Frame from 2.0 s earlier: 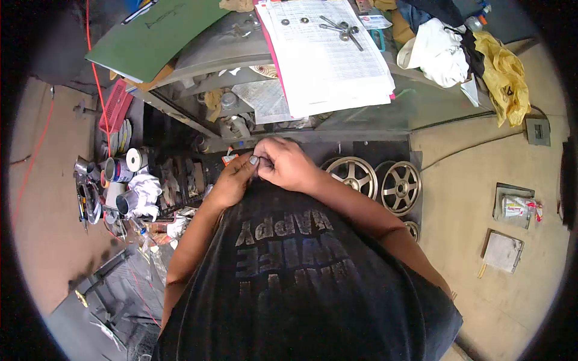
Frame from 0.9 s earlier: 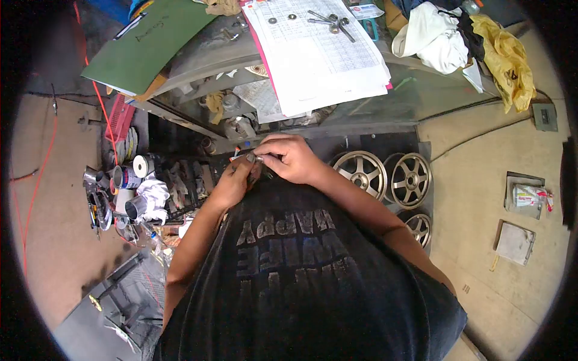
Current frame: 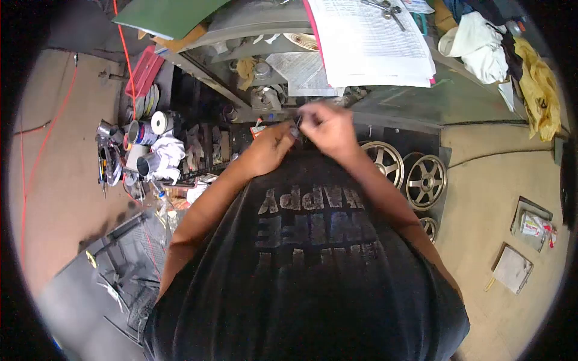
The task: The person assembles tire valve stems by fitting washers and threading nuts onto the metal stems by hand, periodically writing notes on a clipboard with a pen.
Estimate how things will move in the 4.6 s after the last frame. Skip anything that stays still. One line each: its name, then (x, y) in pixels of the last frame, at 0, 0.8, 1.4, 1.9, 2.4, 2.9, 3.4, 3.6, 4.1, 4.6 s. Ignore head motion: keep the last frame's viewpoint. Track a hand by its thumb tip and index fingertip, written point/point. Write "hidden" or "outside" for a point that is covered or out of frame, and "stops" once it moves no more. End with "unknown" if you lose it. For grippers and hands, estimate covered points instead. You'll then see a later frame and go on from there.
metal tire valve stem: (299, 125) (357, 130) (374, 137) (408, 132) (328, 109) (322, 108) (332, 113) (333, 111) (326, 112) (330, 114)
metal tire valve stem: (277, 1) (271, 7) (292, 31) (317, 66) (273, 121) (262, 118) (268, 115) (275, 138) (273, 145) (278, 137)
small dark round washer: outside outside outside (325, 42) (291, 113) (290, 111) (299, 113) stops
left hand: (292, 130)/(292, 131) (275, 9)/(267, 6) outside (343, 79)/(344, 68) (296, 126)/(286, 106) (286, 119)/(284, 107) (293, 115)/(297, 108) (291, 112)/(297, 107) (286, 115)/(290, 108) (273, 117)/(282, 102)
right hand: (305, 120)/(305, 110) (341, 129)/(343, 129) (354, 134)/(355, 129) (386, 123)/(387, 113) (300, 113)/(298, 108) (295, 112)/(294, 105) (305, 114)/(307, 107) (304, 115)/(306, 106) (300, 119)/(298, 109) (301, 121)/(305, 109)

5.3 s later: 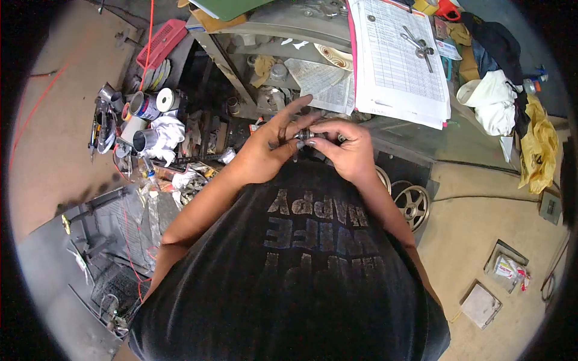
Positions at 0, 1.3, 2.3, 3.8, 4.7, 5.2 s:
metal tire valve stem: (299, 144) (307, 134) (313, 138) (289, 136) (261, 119) (257, 148)
left hand: (296, 144)/(309, 100) (297, 144)/(319, 102) (304, 144)/(320, 100) (285, 135)/(290, 98) (261, 118)/(265, 106) (263, 120)/(268, 128)
right hand: (312, 143)/(314, 130) (312, 137)/(316, 133) (319, 136)/(318, 137) (299, 126)/(300, 146) (288, 138)/(288, 129) (380, 24)/(385, 20)

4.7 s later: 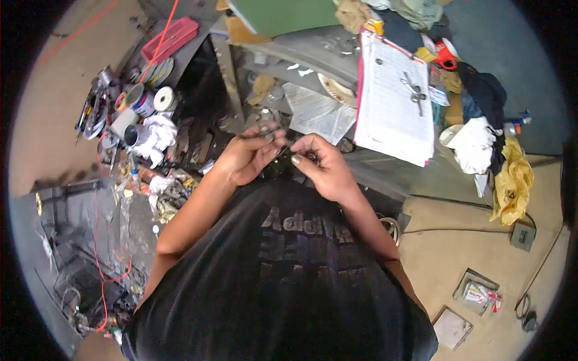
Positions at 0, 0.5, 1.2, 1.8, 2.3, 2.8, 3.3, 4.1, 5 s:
metal tire valve stem: (269, 138) (261, 165) (195, 142) hidden hidden hidden hidden hidden (220, 159)
small dark round washer: (379, 61) (379, 61) hidden hidden hidden hidden hidden (391, 67) (237, 149)
left hand: (270, 137)/(275, 126) (271, 139)/(274, 148) (204, 121)/(205, 123) (200, 112)/(203, 112) (206, 122)/(210, 123) (249, 139)/(259, 136) (221, 154)/(226, 152) (219, 137)/(225, 134) (215, 159)/(218, 156)
right hand: (294, 160)/(295, 152) (389, 70)/(392, 67) (361, 37)/(368, 46) (325, 36)/(360, 39) (363, 46)/(366, 41) (407, 47)/(395, 51) (382, 41)/(376, 39) (388, 75)/(395, 81) (238, 155)/(235, 139)

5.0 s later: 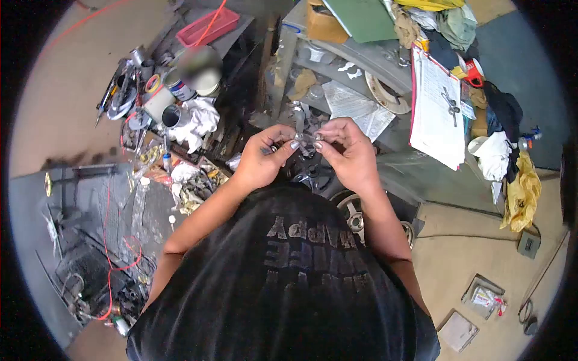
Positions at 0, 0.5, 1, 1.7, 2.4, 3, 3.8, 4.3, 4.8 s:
metal tire valve stem: (301, 144) (279, 188) (229, 196) (159, 212) (162, 202) (163, 202) (170, 202) hidden hidden
small dark round washer: (317, 137) (281, 179) (231, 191) (157, 205) (162, 200) (165, 199) hidden hidden hidden
left hand: (296, 145)/(298, 142) (274, 190)/(274, 183) (225, 202)/(223, 194) (158, 215)/(159, 210) (158, 210)/(156, 202) (159, 209)/(158, 201) (165, 208)/(164, 201) (188, 173)/(189, 177) (230, 201)/(228, 199)
right hand: (322, 143)/(321, 127) (291, 179)/(285, 171) (236, 186)/(238, 186) (162, 207)/(158, 201) (168, 199)/(166, 192) (168, 199)/(170, 198) (174, 195)/(182, 201) (227, 186)/(237, 186) (383, 104)/(382, 98)

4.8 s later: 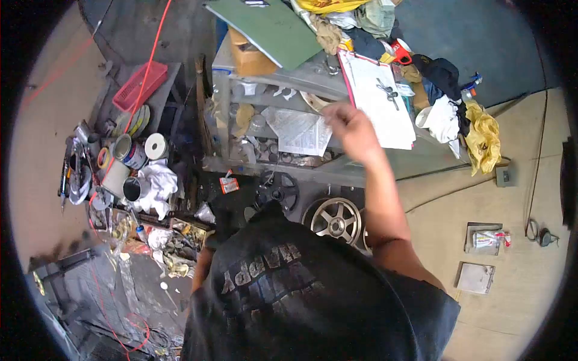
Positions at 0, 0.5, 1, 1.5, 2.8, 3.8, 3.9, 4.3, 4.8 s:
metal tire valve stem: hidden hidden hidden (228, 226) (237, 211) (239, 205) (242, 205) (233, 208) (233, 207)
left hand: (213, 252)/(211, 251) (213, 238)/(212, 236) (225, 244)/(222, 239) (231, 226)/(232, 222) (234, 208)/(235, 203) (234, 203)/(236, 200) (237, 204)/(239, 200) (229, 208)/(231, 203) (228, 206)/(230, 202)
right hand: (326, 121)/(324, 115) (345, 69)/(340, 62) (342, 63)/(340, 63) (339, 77)/(339, 71) (242, 197)/(234, 193) (338, 71)/(338, 65) (336, 67)/(335, 61) (341, 67)/(339, 59) (327, 69)/(323, 65)

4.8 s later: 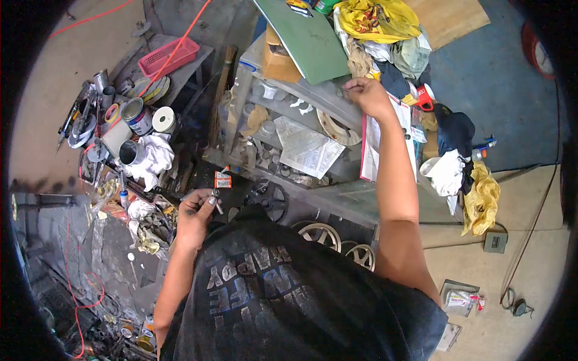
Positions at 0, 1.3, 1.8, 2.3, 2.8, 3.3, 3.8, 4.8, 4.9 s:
metal tire valve stem: (218, 201) (214, 195) (212, 203) (217, 206) (224, 210) (228, 211) (231, 210) (205, 215) (192, 230)
small metal valve nut: (346, 88) (233, 172) (213, 193) (220, 201) (229, 206) (233, 206) (236, 206) hidden hidden
left hand: (213, 198)/(217, 196) (209, 195)/(211, 188) (209, 202)/(211, 196) (216, 212)/(214, 204) (222, 213)/(219, 207) (223, 215)/(221, 210) (225, 214)/(224, 208) (202, 215)/(207, 206) (192, 214)/(197, 206)
right hand: (349, 94)/(347, 90) (239, 171)/(233, 163) (219, 196)/(216, 188) (225, 199)/(229, 204) (232, 202)/(237, 205) (234, 213)/(239, 212) (238, 207)/(243, 211) (348, 89)/(350, 87) (285, 123)/(290, 121)

